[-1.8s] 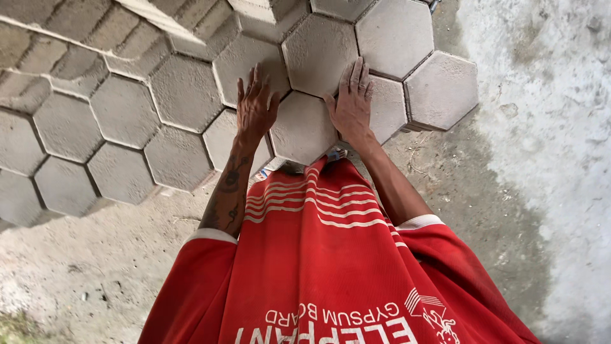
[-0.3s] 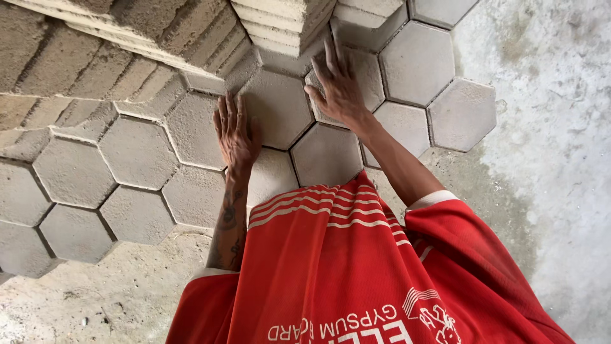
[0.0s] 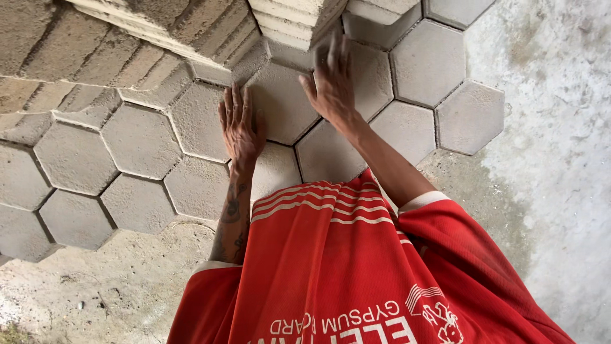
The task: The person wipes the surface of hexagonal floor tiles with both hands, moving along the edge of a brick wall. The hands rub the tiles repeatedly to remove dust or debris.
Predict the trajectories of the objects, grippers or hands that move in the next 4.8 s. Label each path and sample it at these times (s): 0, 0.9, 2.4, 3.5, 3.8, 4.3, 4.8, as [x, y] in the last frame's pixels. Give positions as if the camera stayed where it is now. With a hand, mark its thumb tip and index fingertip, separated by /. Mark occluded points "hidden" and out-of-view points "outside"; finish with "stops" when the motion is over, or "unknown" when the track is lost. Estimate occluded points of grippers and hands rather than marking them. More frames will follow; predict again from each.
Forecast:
left hand: [260, 115]/[247, 92] [258, 119]/[247, 97] [250, 124]/[238, 100] [179, 148]/[161, 133] [179, 148]/[161, 136] [176, 156]/[157, 141] [183, 205]/[147, 200]
right hand: [302, 77]/[320, 45] [296, 89]/[308, 59] [276, 90]/[266, 68] [241, 94]/[252, 65] [241, 138]/[251, 96] [237, 137]/[248, 112] [230, 181]/[236, 157]

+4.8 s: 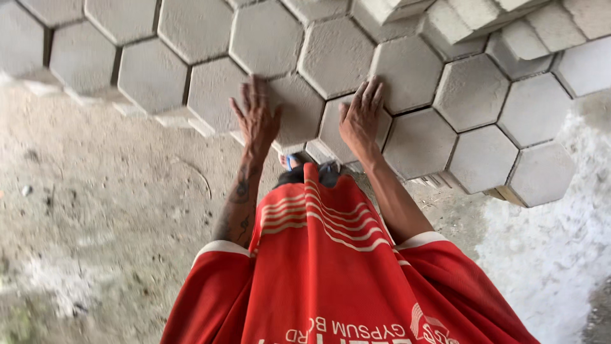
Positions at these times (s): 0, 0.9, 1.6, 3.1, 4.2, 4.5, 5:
left hand: [283, 108]/[260, 82] [220, 77]/[220, 48] [261, 35]/[266, 16] [262, 17]/[272, 6] [259, 17]/[274, 2] [260, 21]/[274, 2] [260, 19]/[272, 7]
right hand: [343, 108]/[367, 87] [283, 68]/[320, 68] [286, 62]/[322, 57] outside [332, 18]/[346, 7] [312, 20]/[323, 11] [320, 3]/outside

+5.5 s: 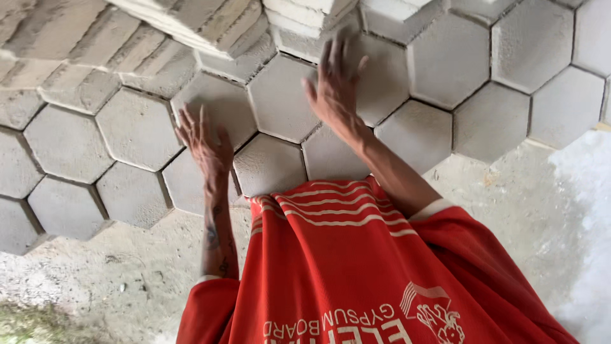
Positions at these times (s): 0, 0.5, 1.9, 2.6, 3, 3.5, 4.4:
left hand: [218, 128]/[205, 109] [206, 154]/[191, 136] [212, 147]/[212, 130] [193, 113]/[189, 92] stops
right hand: [304, 80]/[329, 44] [271, 131]/[288, 97] [240, 135]/[261, 115] [251, 67]/[275, 39] [252, 65]/[256, 34] [251, 62]/[262, 36] [236, 70]/[244, 73]

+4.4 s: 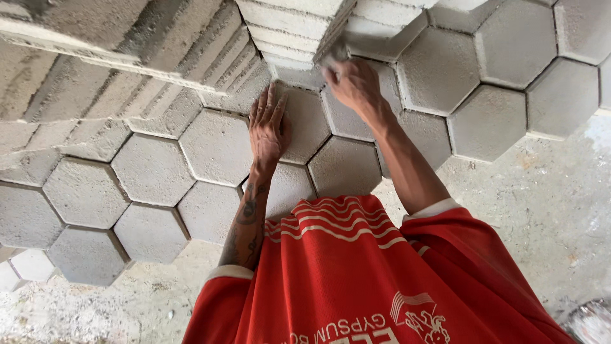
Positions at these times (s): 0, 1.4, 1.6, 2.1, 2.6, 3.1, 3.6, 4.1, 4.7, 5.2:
left hand: [284, 117]/[286, 97] [243, 147]/[246, 130] [228, 160]/[227, 141] [215, 168]/[199, 151] [211, 169]/[200, 152] [211, 174]/[203, 157] [201, 192]/[178, 170] [184, 207]/[160, 174] [189, 196]/[163, 167] [192, 193]/[167, 164]
right hand: [327, 71]/[330, 74] [317, 82]/[314, 75] [309, 93]/[309, 82] [249, 126]/[265, 90] [242, 148]/[238, 119] [264, 156]/[273, 121] [248, 169]/[262, 141] [254, 164]/[264, 142] stops

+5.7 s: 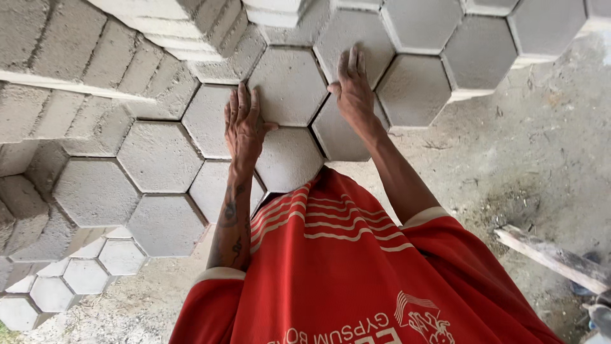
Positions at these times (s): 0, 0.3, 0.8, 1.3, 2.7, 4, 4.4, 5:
left hand: [277, 128]/[255, 95] [283, 129]/[256, 91] [283, 101]/[272, 82] [278, 97]/[270, 75] [275, 95]/[267, 75] [275, 97]/[265, 75] [261, 101]/[262, 82] [265, 122]/[257, 103]
right hand: [330, 91]/[345, 56] [329, 88]/[344, 56] [313, 26]/[315, 1] [331, 17]/outside [282, 69]/[297, 35] [290, 72]/[287, 44] [296, 84]/[288, 52] [331, 98]/[321, 83]

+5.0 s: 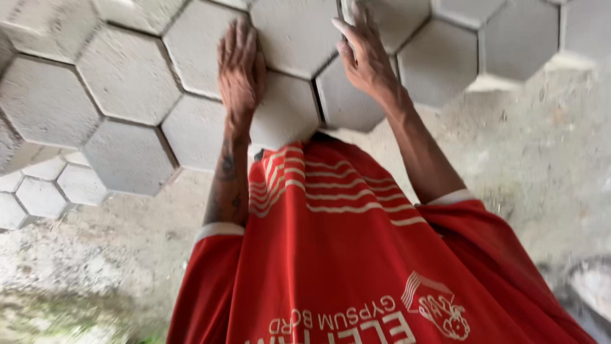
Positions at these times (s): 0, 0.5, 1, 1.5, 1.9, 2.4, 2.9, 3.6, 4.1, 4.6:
left hand: [259, 58]/[253, 31] [302, 76]/[278, 43] [287, 68]/[285, 42] [304, 29]/outside [291, 15]/outside stops
right hand: [343, 47]/[335, 24] [338, 124]/[343, 56] [326, 111]/[339, 51] [335, 10]/[342, 4] outside outside outside outside [330, 21]/outside [335, 21]/outside

